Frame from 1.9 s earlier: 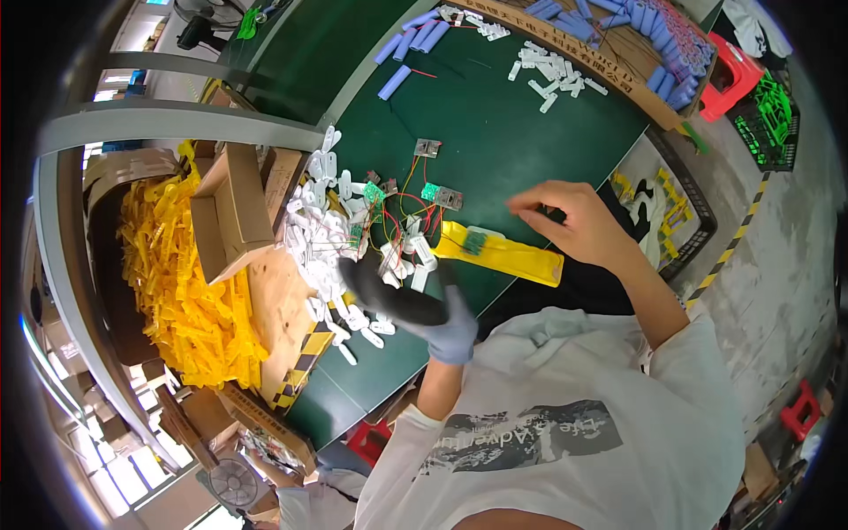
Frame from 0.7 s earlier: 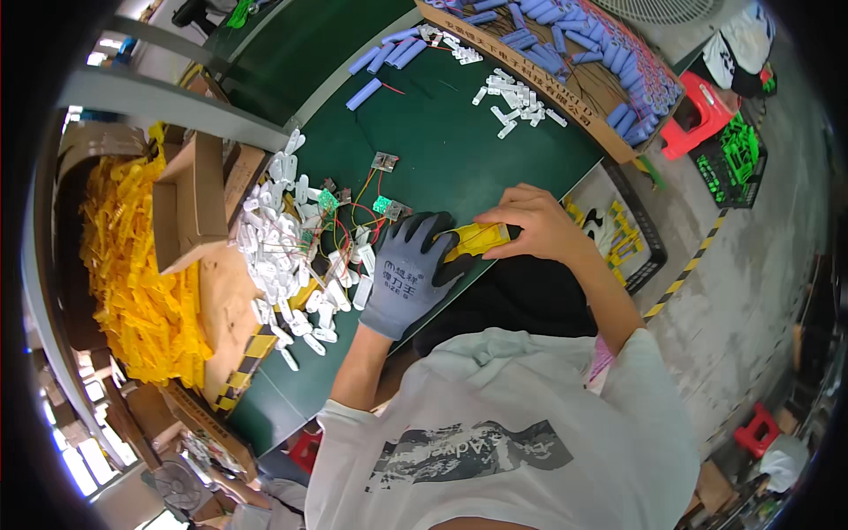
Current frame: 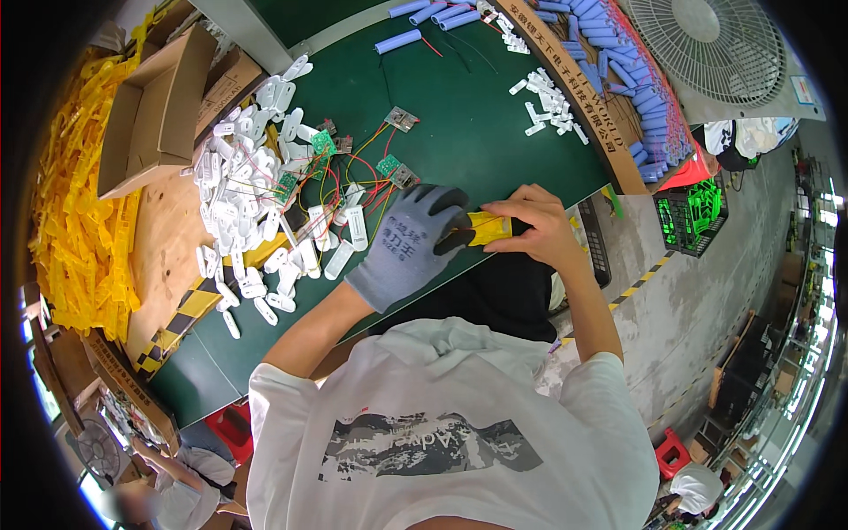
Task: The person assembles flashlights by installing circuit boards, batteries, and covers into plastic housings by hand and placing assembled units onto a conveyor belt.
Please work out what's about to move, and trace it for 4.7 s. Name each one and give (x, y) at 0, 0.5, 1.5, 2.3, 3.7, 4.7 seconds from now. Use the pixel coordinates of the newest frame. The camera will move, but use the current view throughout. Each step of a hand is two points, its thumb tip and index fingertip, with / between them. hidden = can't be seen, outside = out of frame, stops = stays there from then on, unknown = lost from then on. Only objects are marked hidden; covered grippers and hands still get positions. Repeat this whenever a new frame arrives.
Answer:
yellow flashlight housing: (466, 229) (453, 229) (453, 225) (457, 230) (428, 238) (422, 251)
blue cylindrical battery: (398, 41) (398, 41) (398, 41) (398, 41) (451, 231) (454, 248)
small white plastic piece: hidden (550, 122) (497, 214) hidden hidden hidden
left hand: (460, 250)/(463, 227) (446, 249)/(443, 233) (452, 244)/(446, 225) (457, 246)/(450, 228) (418, 250)/(422, 231) (454, 335)/(469, 318)
right hand: (489, 246)/(488, 209) (548, 137)/(551, 129) (513, 234)/(512, 231) (475, 149)/(474, 137) (467, 242)/(460, 225) (473, 261)/(459, 241)

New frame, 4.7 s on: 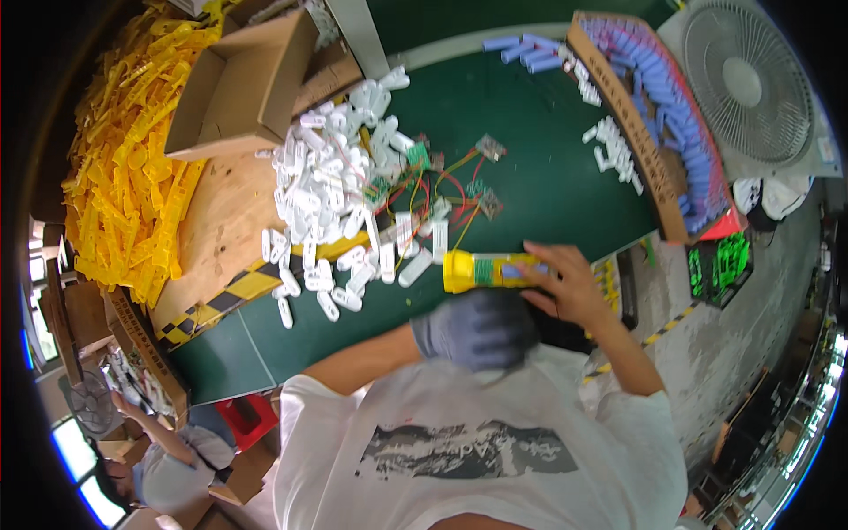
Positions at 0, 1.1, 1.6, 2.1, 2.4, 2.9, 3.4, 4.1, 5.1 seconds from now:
yellow flashlight housing: (493, 270) outside stops
blue cylindrical battery: (522, 272) hidden outside outside outside outside outside outside hidden
yellow flashlight housing: hidden hidden (213, 281) (392, 300) (378, 262) (378, 287) (400, 281) (397, 281) (367, 295)
bunch of yellow housings: (126, 166) (126, 166) (126, 166) (126, 166) (126, 166) (150, 156) (136, 201) (156, 215) (156, 185)
left hand: (509, 352)/(528, 337) (182, 233)/(153, 220) (220, 308)/(196, 288) (350, 320)/(359, 283) (132, 233)/(101, 222) (101, 163)/(90, 157) (133, 194)/(132, 174) (113, 203)/(117, 203) (133, 135)/(127, 137)
right hand: (532, 287)/(526, 266) (407, 34)/(417, 9) (510, 232)/(506, 225) (420, 309)/(397, 286) (406, 282)/(401, 258) (404, 312)/(403, 276) (424, 303)/(429, 280) (424, 299)/(421, 269) (394, 307)/(399, 291)

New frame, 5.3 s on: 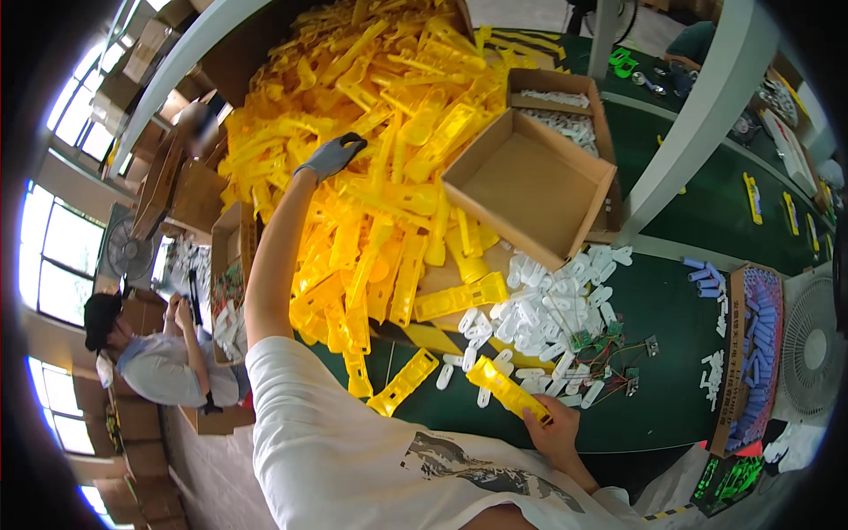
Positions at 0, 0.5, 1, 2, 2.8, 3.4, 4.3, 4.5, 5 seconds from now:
yellow flashlight housing: (507, 391) (505, 389) (507, 393) (674, 352) stops
yellow flashlight housing: (403, 382) (403, 382) (403, 382) (578, 434) (580, 422) (609, 422) (626, 426) stops
green circuit board with wired LED strip: hidden hidden hidden (626, 382) (705, 389) (712, 428) (713, 429) (712, 428) (689, 439)
bunch of yellow housings: (358, 212) (353, 277) (482, 345) stops
left hand: (360, 142)/(357, 140) (366, 190)/(359, 173) (340, 402)/(309, 392) (553, 445)/(569, 421) (555, 437)/(567, 414) (582, 437)/(601, 412) (628, 428)/(644, 407) (616, 431)/(634, 409) (615, 427)/(620, 414)
right hand: (524, 412)/(533, 402) (524, 407)/(532, 395) (535, 411)/(537, 399) (676, 379)/(688, 371) (700, 394)/(711, 372) (709, 431)/(716, 400) (719, 430)/(716, 407) (721, 424)/(711, 405) (695, 429)/(683, 415)

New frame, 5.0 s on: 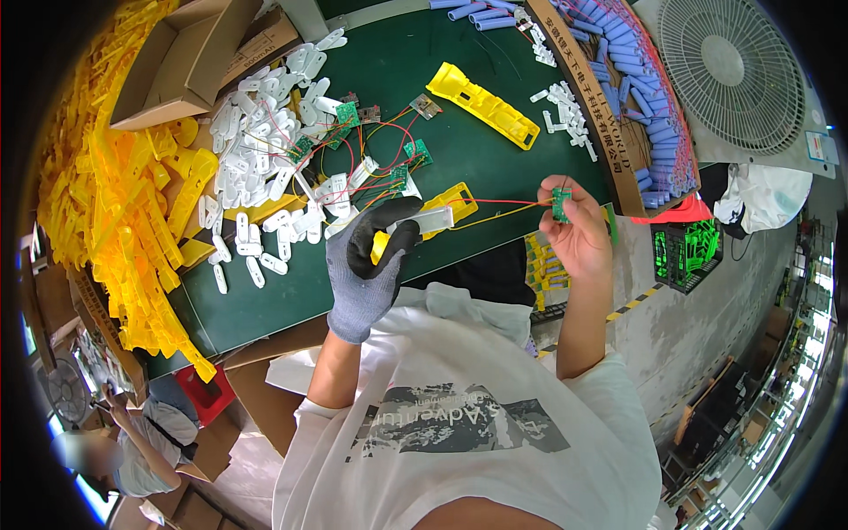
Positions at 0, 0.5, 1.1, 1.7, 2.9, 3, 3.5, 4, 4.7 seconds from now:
yellow flashlight housing: (427, 219) (427, 219) (427, 219) (426, 217) (375, 263) (377, 261) (270, 171) (263, 157) (312, 189)
green circuit board with wired LED strip: (560, 204) (549, 208) (532, 226) (522, 203) (417, 233) (421, 233) (496, 201) (460, 192) (406, 179)
left hand: (411, 230)/(409, 210) (402, 223)/(397, 202) (452, 250)/(449, 197) (418, 245)/(432, 215) (336, 256)/(338, 215) (365, 257)/(373, 212) (268, 152)/(260, 77) (240, 143)/(289, 117) (361, 202)/(330, 152)
right hand: (573, 189)/(543, 177) (555, 174)/(541, 200) (495, 216)/(499, 219) (480, 201)/(496, 195) (427, 182)/(395, 184) (431, 190)/(403, 196) (485, 194)/(466, 173) (456, 214)/(437, 172) (405, 141)/(414, 145)

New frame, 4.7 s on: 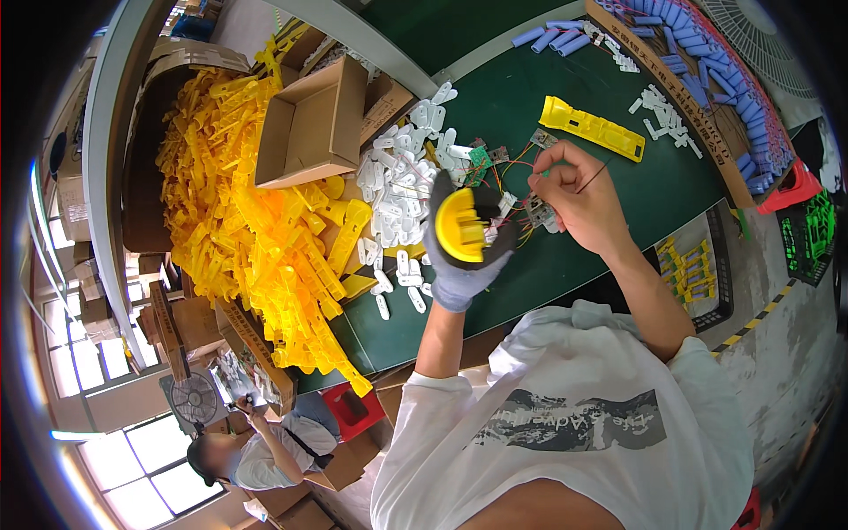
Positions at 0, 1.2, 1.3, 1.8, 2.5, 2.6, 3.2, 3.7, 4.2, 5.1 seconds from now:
yellow flashlight housing: (462, 227) (521, 206) (525, 209) (550, 217) (555, 215) (559, 215) (561, 222) stops
green circuit board with wired LED strip: (539, 209) (566, 210) (572, 211) (563, 209) stops
left hand: (505, 234)/(471, 194) (542, 223)/(527, 197) (549, 226)/(532, 198) (521, 197)/(553, 192) (535, 199)/(557, 196) (539, 202)/(560, 199) (554, 210)/(559, 197) (561, 216)/(565, 207) (557, 213)/(561, 203) (555, 207)/(562, 202)
right hand: (531, 176)/(540, 179) (578, 218)/(574, 206) (582, 220)/(579, 207) (575, 216)/(572, 202) (576, 205)/(572, 194) (578, 204)/(575, 195) (578, 203)/(582, 209) (581, 206)/(581, 213) (579, 207)/(582, 216) (576, 207)/(581, 221)

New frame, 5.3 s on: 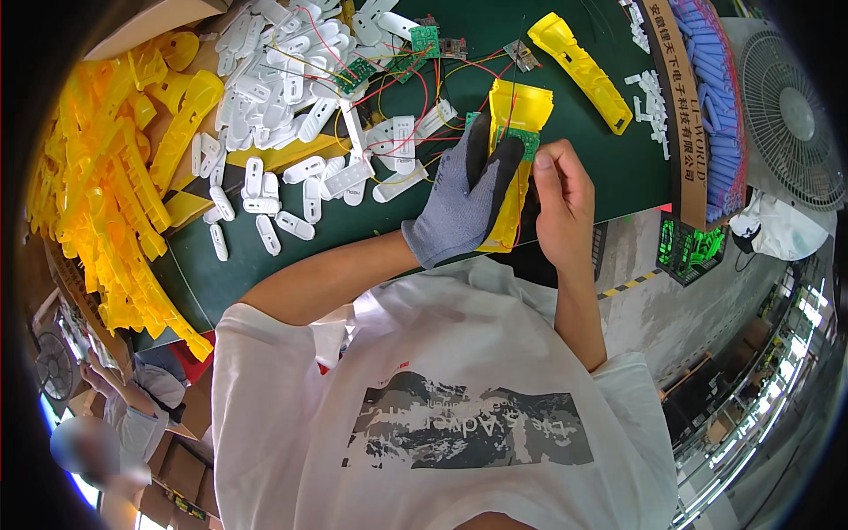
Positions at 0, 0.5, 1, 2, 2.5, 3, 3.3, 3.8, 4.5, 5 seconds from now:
yellow flashlight housing: (514, 167) (513, 166) (567, 266) (560, 263) (515, 201) (510, 187) (508, 187) (512, 190) (514, 192) (521, 190)
green circuit board with wired LED strip: (522, 144) (521, 138) hidden hidden (516, 197) (515, 173) (517, 170) (516, 169) (522, 170) (529, 169)
white oval plastic cover: hidden hidden hidden hidden (567, 47) (550, 211) (540, 207) (543, 193) (546, 202) (551, 198)
left hand: (512, 145)/(509, 138) (512, 141)/(514, 135) (550, 286)/(578, 230) (535, 287)/(563, 281) (508, 208)/(520, 190) (509, 176)/(511, 156) (512, 173)/(510, 155) (511, 168)/(508, 144) (517, 182)/(515, 159) (520, 178)/(521, 150)
right hand: (537, 154)/(533, 171) (535, 152)/(533, 172) (549, 104)/(534, 110) (330, 215)/(324, 191) (565, 62)/(564, 48) (534, 206)/(541, 196) (522, 201)/(529, 199) (531, 186)/(533, 185) (534, 194)/(539, 191) (537, 198)/(539, 195)

